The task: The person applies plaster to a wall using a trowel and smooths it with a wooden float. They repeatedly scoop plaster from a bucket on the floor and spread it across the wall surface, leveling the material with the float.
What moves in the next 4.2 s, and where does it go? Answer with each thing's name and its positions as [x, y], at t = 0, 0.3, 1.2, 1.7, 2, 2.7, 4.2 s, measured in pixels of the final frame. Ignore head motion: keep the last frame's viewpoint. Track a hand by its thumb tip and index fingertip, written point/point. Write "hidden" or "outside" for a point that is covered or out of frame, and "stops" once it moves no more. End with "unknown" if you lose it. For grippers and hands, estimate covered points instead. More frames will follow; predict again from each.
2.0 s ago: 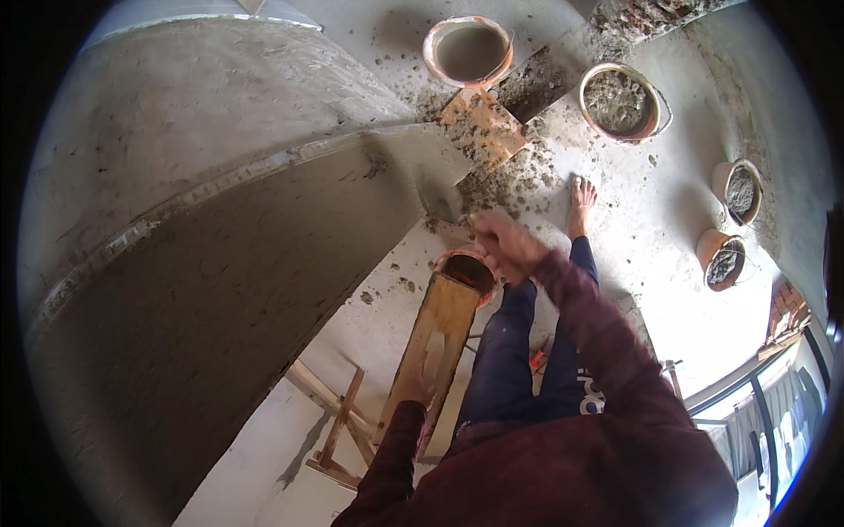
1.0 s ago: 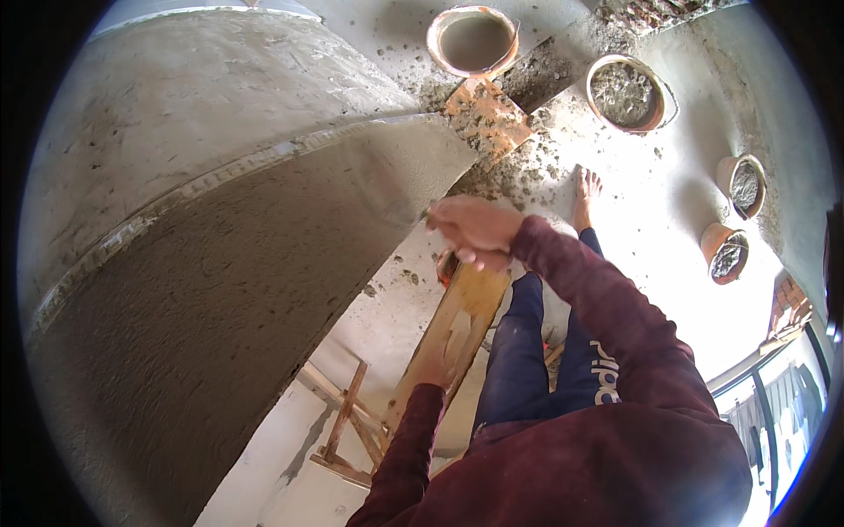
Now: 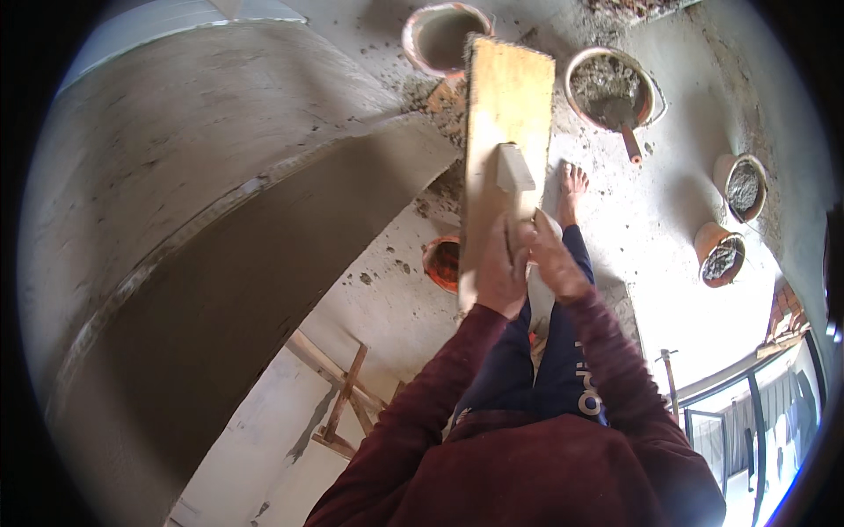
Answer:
long wooden float: [509, 182] [417, 267] [392, 243] [406, 221] [402, 221] [400, 249] [421, 249]
left hand: [526, 248]/[500, 213] [476, 347]/[448, 307] [295, 347]/[236, 417] [287, 345]/[225, 405] [283, 350]/[227, 363] [294, 343]/[229, 399] [508, 374]/[489, 341]
right hand: [523, 231]/[529, 209] [429, 215]/[434, 186] [391, 208]/[390, 191] [403, 187]/[406, 186] [397, 190]/[398, 186] [399, 210]/[397, 196] [422, 220]/[416, 210]

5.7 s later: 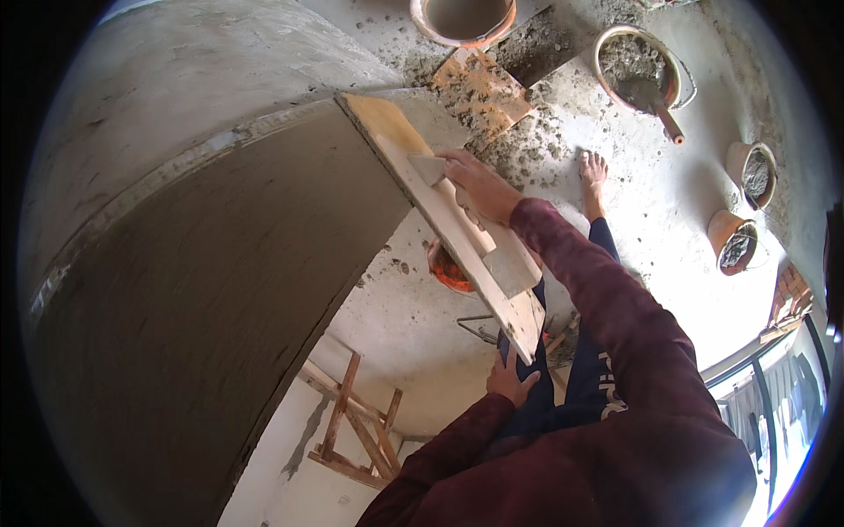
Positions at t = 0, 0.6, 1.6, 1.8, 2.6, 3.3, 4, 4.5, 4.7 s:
long wooden float: [451, 221] [429, 296] [506, 212] [480, 196] [447, 246] [358, 396] [208, 498] hidden hidden
left hand: [535, 374]/[511, 355] [477, 377]/[471, 362] unknown
right hand: [449, 170]/[438, 165] [424, 236]/[404, 218] [502, 171]/[498, 115] [477, 171]/[466, 131] [456, 231]/[436, 178] [363, 405]/[298, 310] unknown

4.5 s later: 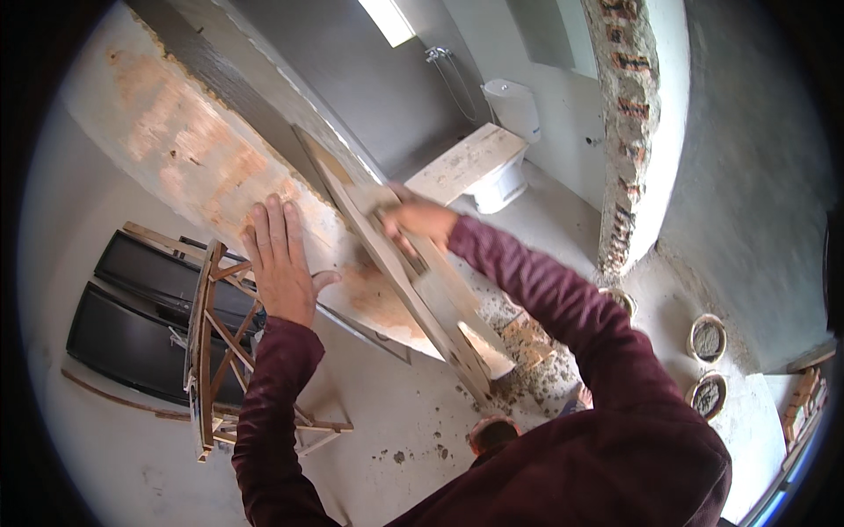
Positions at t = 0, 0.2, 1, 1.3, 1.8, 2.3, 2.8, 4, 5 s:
long wooden float: [402, 263] [398, 194] [459, 323] [454, 316] [465, 284] [451, 315] [474, 339] [476, 335] [487, 352]
left hand: [335, 277]/[287, 203] [330, 279]/[285, 204] [332, 279]/[285, 204] [333, 277]/[289, 204] [329, 270]/[287, 201] [318, 274]/[282, 201] [319, 274]/[287, 201] [330, 278]/[288, 203] [327, 274]/[291, 202]
right hand: [384, 225]/[374, 202] [377, 163]/[368, 154] [458, 305]/[450, 283] [451, 298]/[438, 269] [462, 225]/[454, 234] [450, 275]/[444, 281] [468, 297]/[463, 299] [468, 300]/[467, 303] [478, 314]/[476, 317]

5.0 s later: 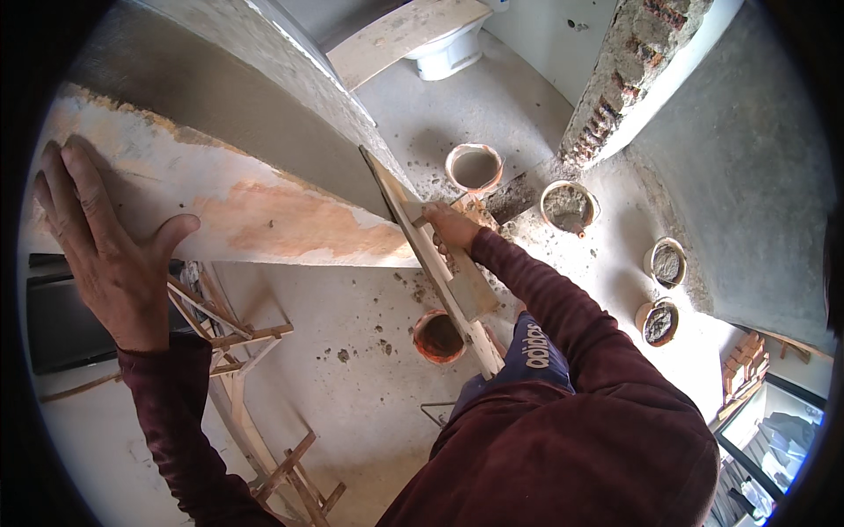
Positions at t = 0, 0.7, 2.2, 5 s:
long wooden float: [435, 260] [430, 251] [425, 254] [474, 213]
left hand: [182, 214]/[76, 135] [199, 206]/[84, 123] [184, 212]/[81, 128] [153, 240]/[53, 201]
right hand: [424, 211]/[420, 212] [420, 201]/[417, 197] [417, 205]/[414, 203] [481, 202]/[483, 182]

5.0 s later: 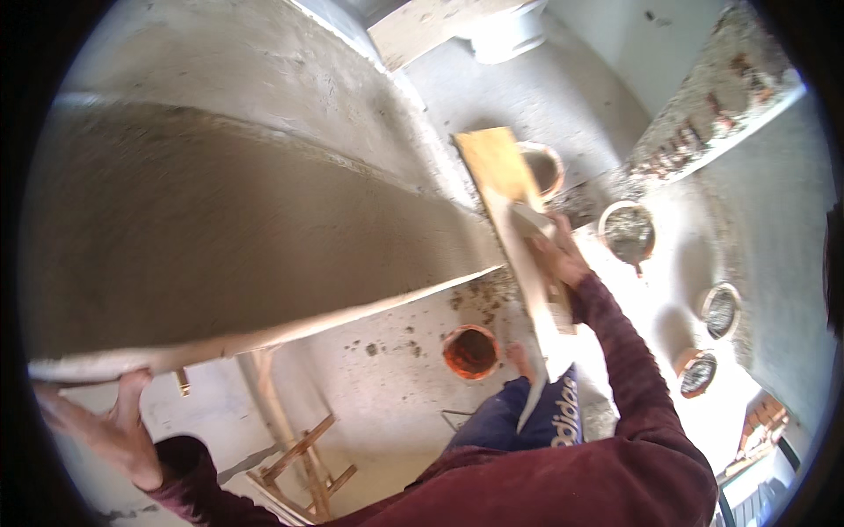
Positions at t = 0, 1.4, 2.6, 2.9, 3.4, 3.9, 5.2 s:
long wooden float: [525, 250] [442, 288] [420, 302] [401, 308] [368, 338] [505, 246] [402, 266]
right hand: [535, 240]/[540, 212] [425, 247]/[425, 216] [391, 241]/[393, 212] [358, 237]/[363, 206] [281, 249]/[298, 211] [531, 167]/[510, 147] [431, 272]/[420, 251]

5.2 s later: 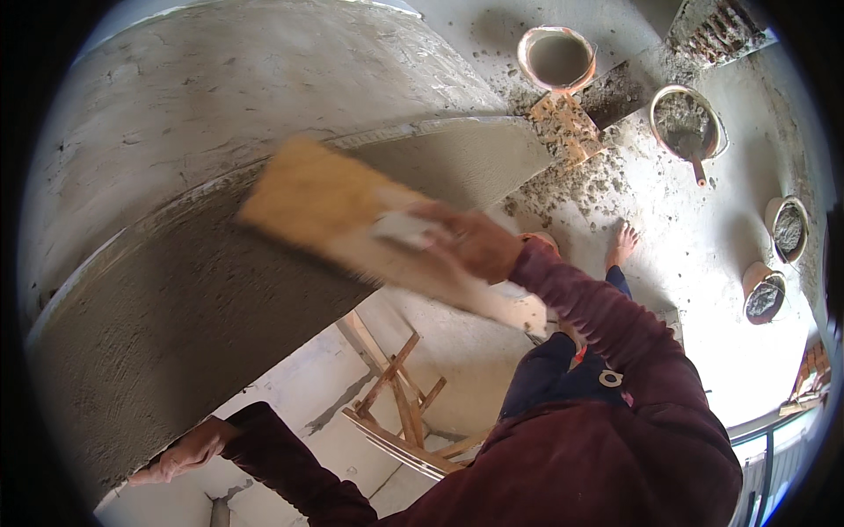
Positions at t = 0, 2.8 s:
long wooden float: [396, 240] [538, 222]
left hand: [161, 467]/[131, 454] [134, 433]/[102, 429]
right hand: [427, 240]/[415, 214] [545, 197]/[544, 194]

